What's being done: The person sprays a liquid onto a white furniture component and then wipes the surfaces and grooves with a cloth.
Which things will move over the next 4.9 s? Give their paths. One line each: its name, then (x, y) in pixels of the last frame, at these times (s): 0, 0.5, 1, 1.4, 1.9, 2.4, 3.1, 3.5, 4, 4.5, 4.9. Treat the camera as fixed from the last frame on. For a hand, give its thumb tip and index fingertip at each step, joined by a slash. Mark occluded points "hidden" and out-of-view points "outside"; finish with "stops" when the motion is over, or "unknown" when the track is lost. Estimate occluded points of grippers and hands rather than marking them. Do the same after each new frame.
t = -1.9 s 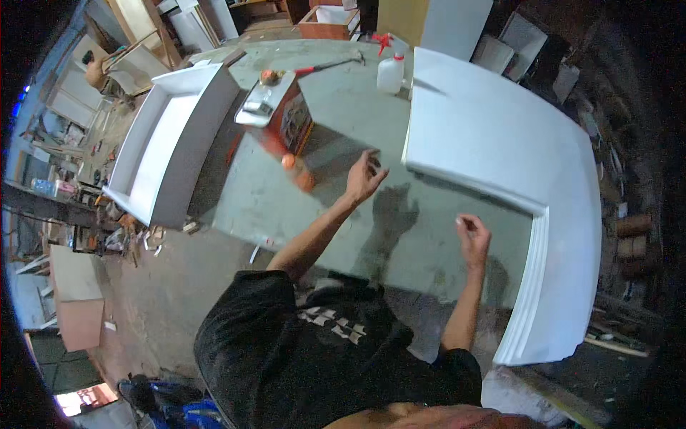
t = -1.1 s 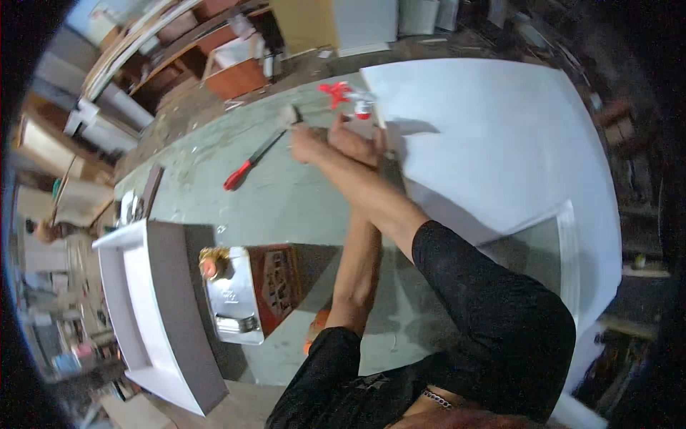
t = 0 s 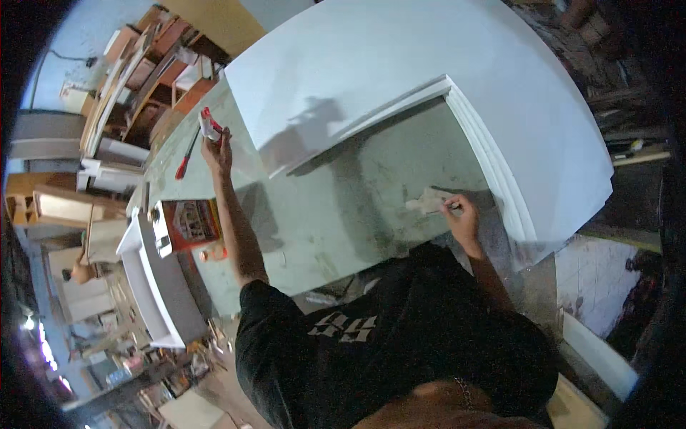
white spray bottle with red trigger: (215, 139) (341, 172) (331, 134) (308, 166) (295, 201) (439, 133) (442, 176) (295, 206) (300, 217) (466, 216) (505, 198)
small grey-beige cloth: (430, 201) (454, 184) (450, 184) (451, 183) (455, 182) (451, 183) (550, 231) (544, 192) (558, 214) (572, 199) (562, 214)
left hand: (224, 129)/(222, 128) (345, 159)/(339, 145) (348, 81)/(347, 96) (312, 113)/(318, 125) (286, 155)/(296, 160) (486, 94)/(476, 103) (459, 158)/(455, 157) (284, 187)/(289, 183) (278, 207)/(292, 195) (475, 196)/(468, 184) (523, 167)/(512, 173)
right hand: (444, 206)/(448, 200) (445, 183)/(453, 171) (442, 180)/(449, 170) (443, 180)/(450, 171) (448, 179)/(454, 171) (442, 182)/(448, 173) (546, 231)/(547, 223) (535, 194)/(544, 182) (553, 213)/(561, 203) (572, 199)/(575, 183) (556, 226)/(555, 208)

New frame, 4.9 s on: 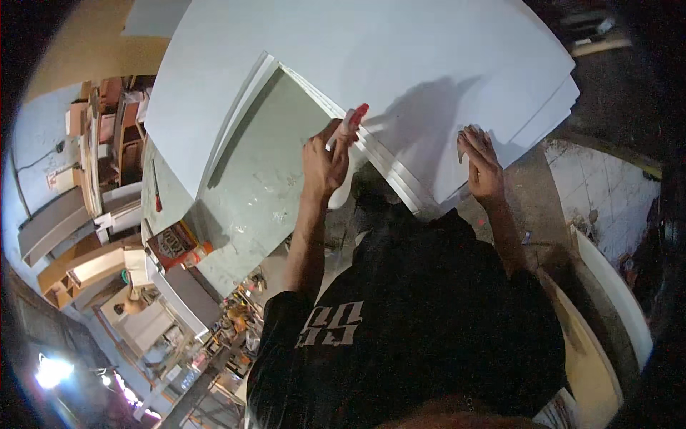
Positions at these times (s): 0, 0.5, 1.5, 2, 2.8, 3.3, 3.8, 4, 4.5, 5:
white spray bottle with red trigger: (343, 161) (209, 168) (219, 234) (208, 245) (209, 256) stops
small grey-beige cloth: (463, 146) (458, 112) (393, 120) (381, 125) (279, 58) (286, 58) (272, 69) (280, 62) (269, 78) (276, 68)
left hand: (345, 121)/(351, 126) (167, 175)/(178, 148) (215, 235)/(214, 226) (212, 235)/(205, 244) (244, 252)/(229, 265) (200, 215)/(196, 222) (219, 203)/(204, 220) (226, 200)/(199, 216) (220, 208)/(213, 224) (208, 208)/(205, 218)
right hand: (476, 156)/(462, 135) (470, 125)/(460, 98) (411, 128)/(392, 112) (399, 127)/(378, 114) (286, 52)/(269, 50) (286, 49)/(274, 46) (274, 62)/(269, 64) (280, 52)/(275, 54) (271, 69)/(266, 72) (273, 57)/(270, 59)

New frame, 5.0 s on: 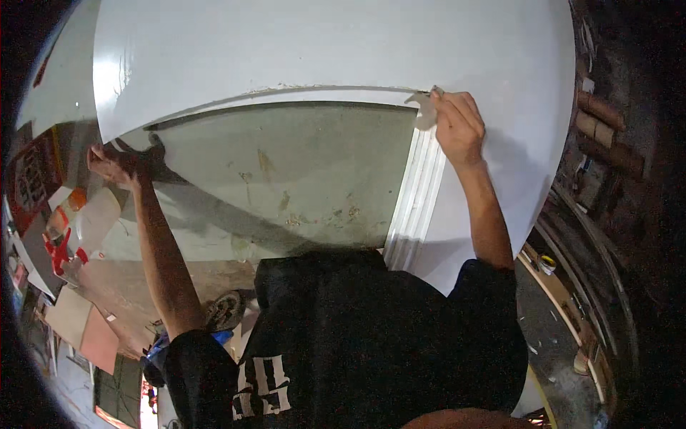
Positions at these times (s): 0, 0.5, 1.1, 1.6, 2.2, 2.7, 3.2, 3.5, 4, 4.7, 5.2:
small grey-beige cloth: (423, 108) (416, 112) (433, 114) (446, 116) (421, 105) (447, 107) (417, 99) (417, 98) (426, 99) (426, 96) (406, 91)
left hand: (108, 138)/(95, 148) (100, 145)/(98, 149) (100, 143)/(99, 148) (100, 141)/(97, 146) (106, 136)/(104, 142) (118, 133)/(107, 141) (113, 123)/(105, 130) (111, 135)/(100, 138) (107, 133)/(102, 137) (105, 137)/(103, 138) (111, 127)/(112, 127)
right hand: (437, 98)/(435, 97) (435, 110)/(430, 105) (441, 85)/(442, 73) (464, 96)/(448, 84) (427, 86)/(415, 80) (442, 88)/(438, 83) (421, 84)/(412, 80) (418, 82)/(411, 78) (420, 81)/(420, 76) (422, 85)/(429, 82) (404, 81)/(411, 78)

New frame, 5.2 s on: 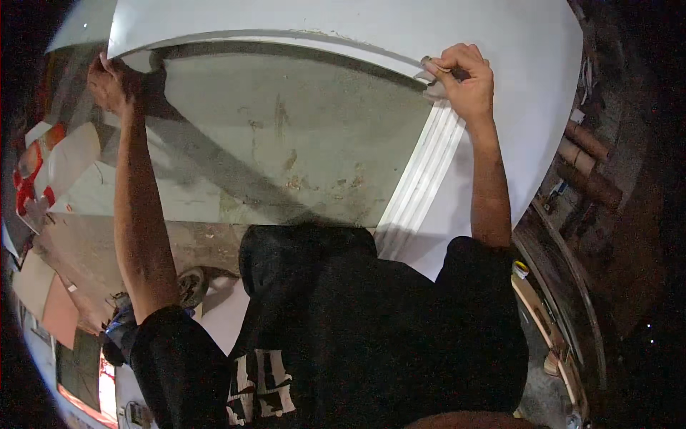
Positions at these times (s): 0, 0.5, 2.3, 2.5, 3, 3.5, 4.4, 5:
small grey-beige cloth: (432, 77) (446, 82) (327, 10) (424, 31) (403, 47) (434, 84) (344, 43) (476, 70)
right hand: (432, 68)/(440, 67) (444, 74)/(451, 74) outside (429, 31)/(427, 26) (401, 46)/(398, 40) (432, 69)/(436, 65) (367, 49)/(358, 41) (470, 74)/(472, 67)

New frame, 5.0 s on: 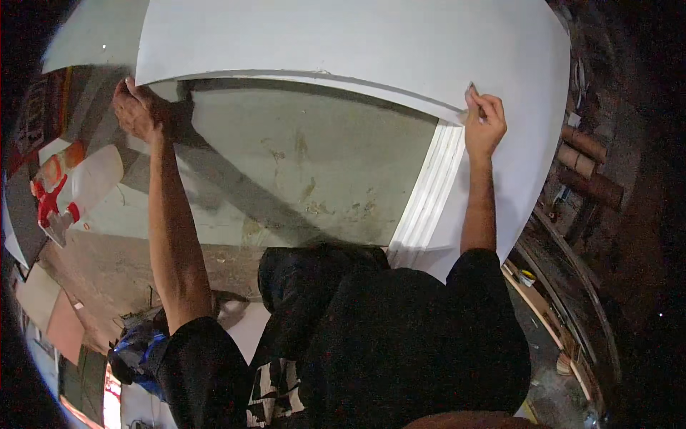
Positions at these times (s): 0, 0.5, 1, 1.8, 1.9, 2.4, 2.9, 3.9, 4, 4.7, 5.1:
small grey-beige cloth: (472, 94) (416, 72) (404, 61) (388, 86) (364, 76) (344, 78) (348, 78) (338, 93) (320, 84) (227, 47) (224, 52)
left hand: (134, 77)/(129, 80) (134, 78)/(124, 80) (135, 75)/(128, 77) (137, 73)/(128, 75) (137, 72)/(131, 73) (139, 71)/(132, 71) (142, 76)/(128, 74) (144, 85)/(123, 86) (149, 66)/(133, 67) (156, 67)/(138, 66) (166, 70)/(149, 53)
right hand: (466, 99)/(468, 92) (415, 77)/(415, 74) (391, 65)/(391, 62) (385, 85)/(389, 87) (367, 80)/(368, 81) (357, 81)/(351, 78) (345, 78)/(338, 76) (329, 71)/(331, 69) (317, 64)/(317, 64) (238, 53)/(239, 55) (191, 59)/(187, 58)

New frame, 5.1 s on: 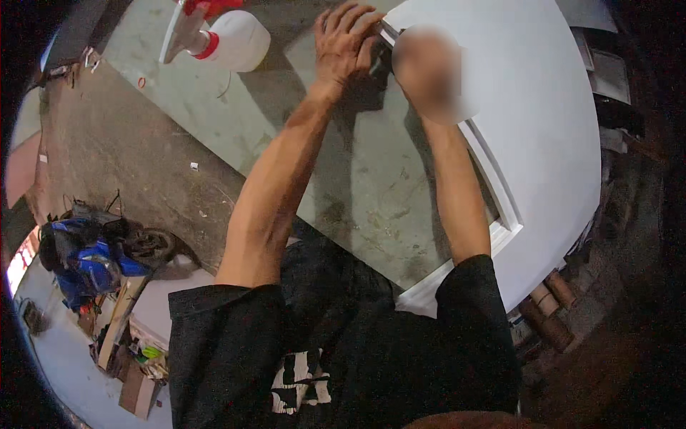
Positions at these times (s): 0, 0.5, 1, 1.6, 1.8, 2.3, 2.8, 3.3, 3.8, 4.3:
small grey-beige cloth: (435, 73) (431, 75) (426, 77) (393, 43) (392, 44) (391, 48) (465, 62) (464, 77) (491, 101) outside
left hand: (378, 35)/(381, 9) (378, 48)/(392, 21) (377, 49)/(392, 23) (378, 51)/(393, 26) (380, 51)/(395, 26) (376, 52)/(390, 27) (383, 46)/(390, 24) (380, 44)/(383, 21) (387, 45)/(385, 17) (386, 43)/(386, 16)
right hand: (408, 51)/(408, 48) (418, 67)/(417, 61) (425, 73)/(424, 69) (405, 49)/(401, 42) (410, 54)/(407, 52) (403, 51)/(399, 42) (465, 57)/(473, 49) (454, 79)/(455, 71) (489, 98)/(491, 89) outside

